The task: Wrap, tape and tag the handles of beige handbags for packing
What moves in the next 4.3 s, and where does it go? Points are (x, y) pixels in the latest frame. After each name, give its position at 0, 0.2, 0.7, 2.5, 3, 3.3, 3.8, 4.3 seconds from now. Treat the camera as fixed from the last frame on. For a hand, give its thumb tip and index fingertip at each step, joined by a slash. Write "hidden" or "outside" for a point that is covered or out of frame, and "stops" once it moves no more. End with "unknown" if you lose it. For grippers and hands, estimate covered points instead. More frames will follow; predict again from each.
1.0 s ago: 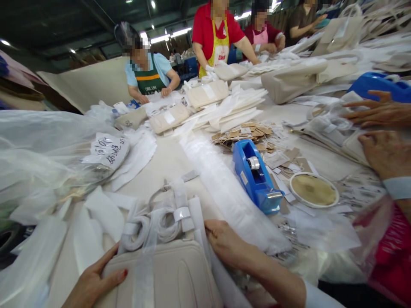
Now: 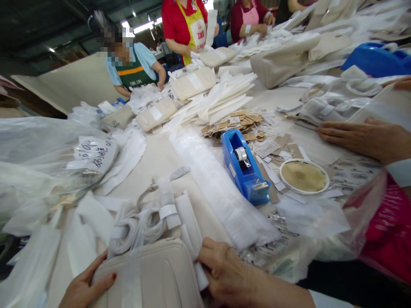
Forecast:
beige handbag with wrapped handles: (146, 272) (142, 275) (148, 276) hidden hidden outside (130, 222) (152, 219)
white foam strip: (191, 229) (190, 231) (193, 226) (182, 194) (182, 194) hidden hidden hidden
left hand: (116, 266)/(110, 245) (116, 268)/(114, 248) (115, 271)/(113, 255) unknown
right hand: (205, 265)/(202, 275) (202, 284)/(200, 279) (204, 280)/(199, 278) unknown

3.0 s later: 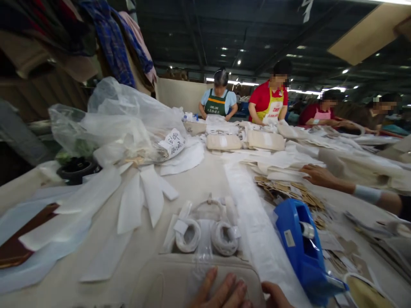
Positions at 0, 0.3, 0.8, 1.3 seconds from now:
beige handbag with wrapped handles: hidden (165, 262) (199, 216) (203, 225)
white foam strip: (130, 204) (130, 204) (130, 204) (139, 202)

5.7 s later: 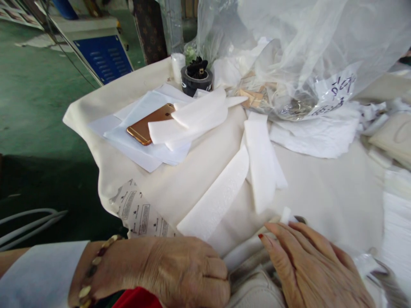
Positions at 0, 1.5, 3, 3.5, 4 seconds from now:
beige handbag with wrapped handles: (270, 291) outside (286, 245) (290, 247) (294, 250)
white foam strip: (252, 247) (271, 231) stops
left hand: outside/(201, 307) outside/(252, 267) (368, 242)/(359, 242) unknown

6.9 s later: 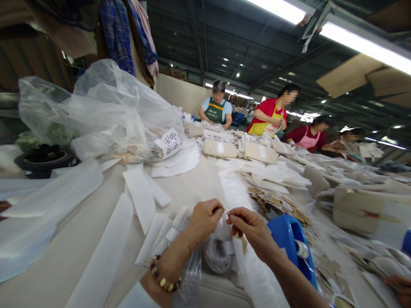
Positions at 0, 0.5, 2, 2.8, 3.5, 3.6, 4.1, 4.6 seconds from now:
brown hang tag with string: (243, 242) (244, 244) hidden hidden (225, 202) (222, 200) (218, 199) (219, 199)
left hand: (221, 210)/(223, 216) (219, 215)/(221, 220) (212, 217)/(216, 220) (217, 203)/(213, 208) (214, 202)/(218, 194) (216, 204)/(219, 194) (221, 207)/(225, 196) (214, 200)/(213, 201)
right hand: (228, 216)/(226, 218) (233, 217)/(233, 223) (217, 221)/(218, 223) (225, 206)/(217, 206) (229, 198)/(228, 203) (229, 198)/(225, 198) (218, 201)/(217, 194) (232, 202)/(230, 197)

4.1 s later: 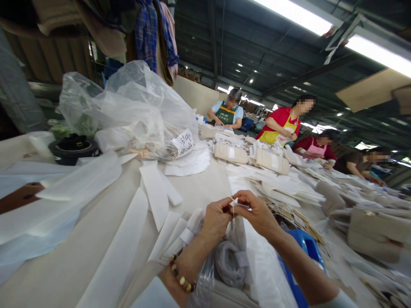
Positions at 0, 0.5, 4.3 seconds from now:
left hand: (237, 214)/(241, 202) (230, 205)/(229, 206) unknown
right hand: (234, 207)/(234, 200) (247, 209)/(244, 204) (283, 183)/(282, 177)

